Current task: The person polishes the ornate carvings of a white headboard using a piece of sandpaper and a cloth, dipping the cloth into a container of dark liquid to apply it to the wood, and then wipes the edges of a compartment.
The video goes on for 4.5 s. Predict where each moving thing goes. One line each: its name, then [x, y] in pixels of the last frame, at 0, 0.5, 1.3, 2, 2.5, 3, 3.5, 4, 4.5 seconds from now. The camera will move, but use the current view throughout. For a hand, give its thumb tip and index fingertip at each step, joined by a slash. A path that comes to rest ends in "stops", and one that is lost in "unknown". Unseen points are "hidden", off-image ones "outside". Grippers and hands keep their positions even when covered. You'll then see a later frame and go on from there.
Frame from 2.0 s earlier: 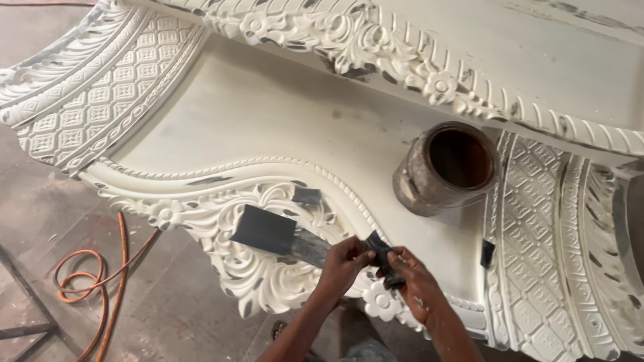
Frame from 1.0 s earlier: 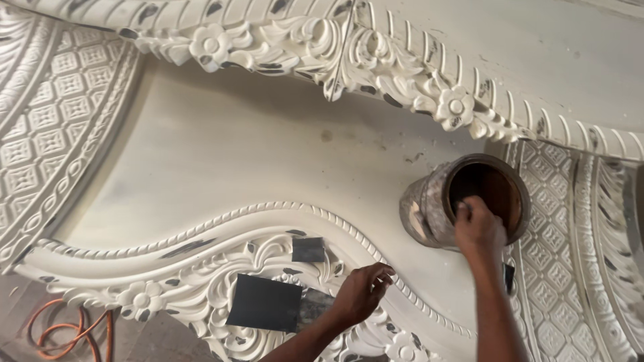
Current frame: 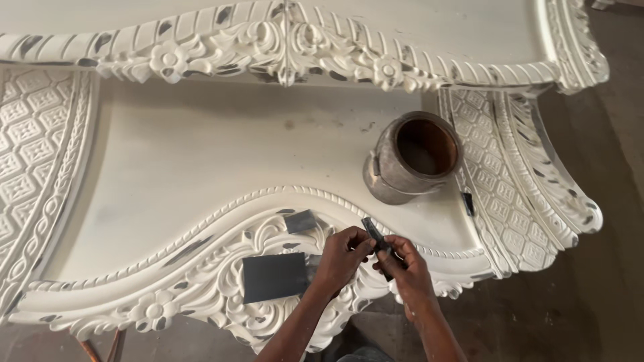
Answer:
folded dark sandpaper piece: [378, 244] [420, 232] [486, 206] [461, 210] [465, 195] [474, 207] [472, 201] [479, 205] [470, 201]
left hand: [373, 241]/[369, 244] [426, 238]/[419, 239] [499, 209]/[487, 208] [466, 213]/[461, 206] [450, 195]/[445, 178] [469, 210]/[460, 198] [475, 213]/[462, 200] [473, 210]/[463, 191] [458, 200]/[457, 194]
right hand: [380, 253]/[383, 240] [435, 253]/[423, 235] [498, 221]/[481, 212] [468, 219]/[454, 213] [463, 208]/[459, 197] [477, 226]/[472, 206] [483, 223]/[480, 222] [494, 229]/[488, 224] [489, 218]/[489, 222]

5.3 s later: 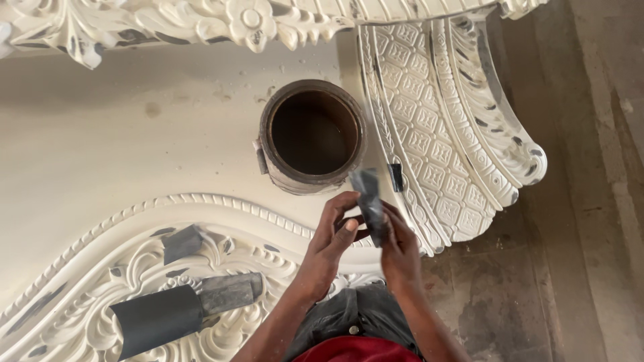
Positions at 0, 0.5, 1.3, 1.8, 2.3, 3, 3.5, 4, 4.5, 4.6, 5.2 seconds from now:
folded dark sandpaper piece: [370, 206] [356, 218] [335, 180] [305, 127] hidden hidden hidden [540, 104] outside outside outside
open metal paint can: [311, 137] [311, 137] [311, 137] [309, 133] [306, 131] [323, 151] [459, 157] [481, 122] [503, 105] stops
left hand: [353, 219]/[356, 190] [339, 225]/[330, 217] [309, 181]/[299, 152] [273, 134]/[260, 94] [302, 158]/[300, 123] [280, 165]/[256, 121] [408, 171]/[391, 132] [447, 148]/[423, 115] [469, 31]/outside outside outside
right hand: [380, 218]/[369, 203] [376, 215]/[375, 203] [353, 190]/[357, 173] [323, 132]/[318, 120] [278, 156]/[265, 150] [332, 179]/[315, 162] [475, 181]/[449, 163] [548, 112]/[531, 98] outside outside outside

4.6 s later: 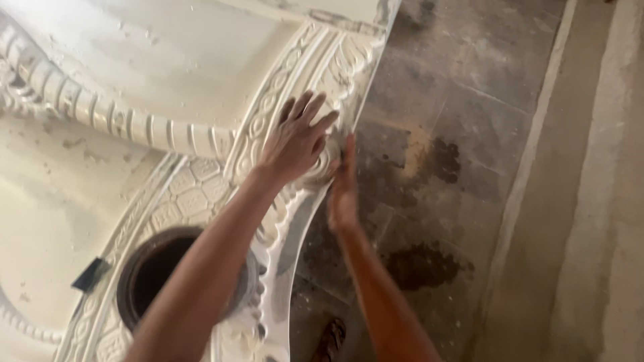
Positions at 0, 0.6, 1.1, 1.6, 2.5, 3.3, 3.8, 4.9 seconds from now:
folded dark sandpaper piece: [343, 156] [387, 40] [330, 178] [330, 171] [347, 161] [339, 182] [343, 174] [320, 194]
left hand: [322, 137]/[334, 114] [326, 125]/[323, 98] [319, 123]/[316, 97] [316, 119]/[311, 97] [338, 122]/[326, 92] [335, 127]/[326, 103] [335, 128]/[325, 96] [333, 126]/[325, 129]
right hand: [335, 162]/[353, 139] [383, 46]/[398, 24] [317, 201]/[336, 170] [323, 182]/[345, 158] [341, 174]/[355, 149] [326, 186]/[355, 167] [329, 178]/[359, 168] [280, 189]/[319, 174]

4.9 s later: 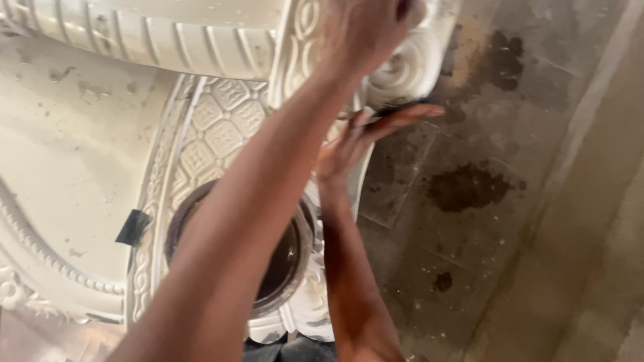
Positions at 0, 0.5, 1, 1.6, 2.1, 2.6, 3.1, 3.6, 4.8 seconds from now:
folded dark sandpaper piece: [394, 109] [451, 73] [409, 214] [159, 329] [197, 309] [218, 298] [237, 256] [302, 234] [262, 218]
left hand: outside/[398, 7] [413, 5]/[400, 13] [419, 12]/outside outside/[150, 307] [239, 293]/[249, 284] [212, 323]/[216, 283] [290, 259]/[218, 277] [311, 211]/[274, 235] [258, 217]/[255, 218]
right hand: [340, 101]/[393, 79] [431, 92]/[477, 82] [400, 210]/[395, 176] [217, 319]/[190, 277] [168, 234]/[160, 195] [253, 275]/[212, 277] [220, 234]/[194, 248] [195, 202]/[178, 196] [193, 219]/[191, 208]

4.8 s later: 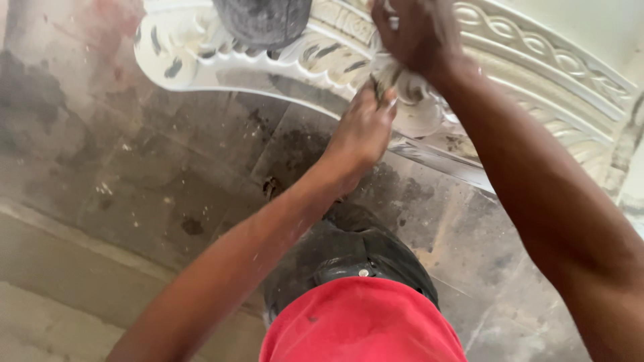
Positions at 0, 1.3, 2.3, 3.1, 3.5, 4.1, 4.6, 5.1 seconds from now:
folded dark sandpaper piece: [379, 93] [348, 128] [383, 161] [354, 132] [360, 121] [369, 103] [377, 88] [425, 115]
left hand: [389, 89]/[372, 84] [354, 122]/[347, 91] [384, 164]/[380, 122] [356, 148]/[348, 112] [390, 78]/[389, 72] [387, 91]/[377, 84] [372, 99]/[370, 64] [419, 126]/[416, 126]
right hand: [372, 8]/[381, 5] [426, 46]/[431, 14] [463, 64]/[468, 35] [445, 69]/[452, 38] [428, 67]/[433, 34] [428, 82]/[431, 53] [434, 84]/[437, 53] [440, 88]/[444, 52]

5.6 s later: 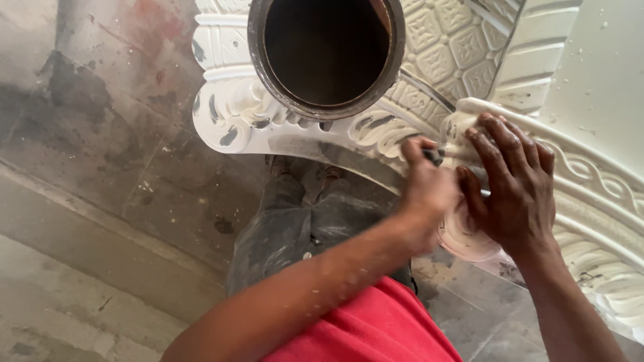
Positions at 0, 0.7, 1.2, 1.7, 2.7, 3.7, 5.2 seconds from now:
folded dark sandpaper piece: [433, 156] [438, 152] [440, 155] [435, 161] [427, 171] [455, 182] [458, 142]
left hand: [446, 180]/[433, 148] [460, 155]/[440, 143] [462, 212]/[459, 155] [461, 190]/[448, 152] [452, 200]/[450, 165] [450, 196]/[440, 154] [472, 156]/[461, 137]
right hand: [465, 168]/[476, 128] [465, 165]/[477, 126] [465, 166]/[476, 127] [469, 165]/[477, 130] [487, 165]/[493, 139] [488, 173]/[494, 145] [500, 165]/[518, 138]

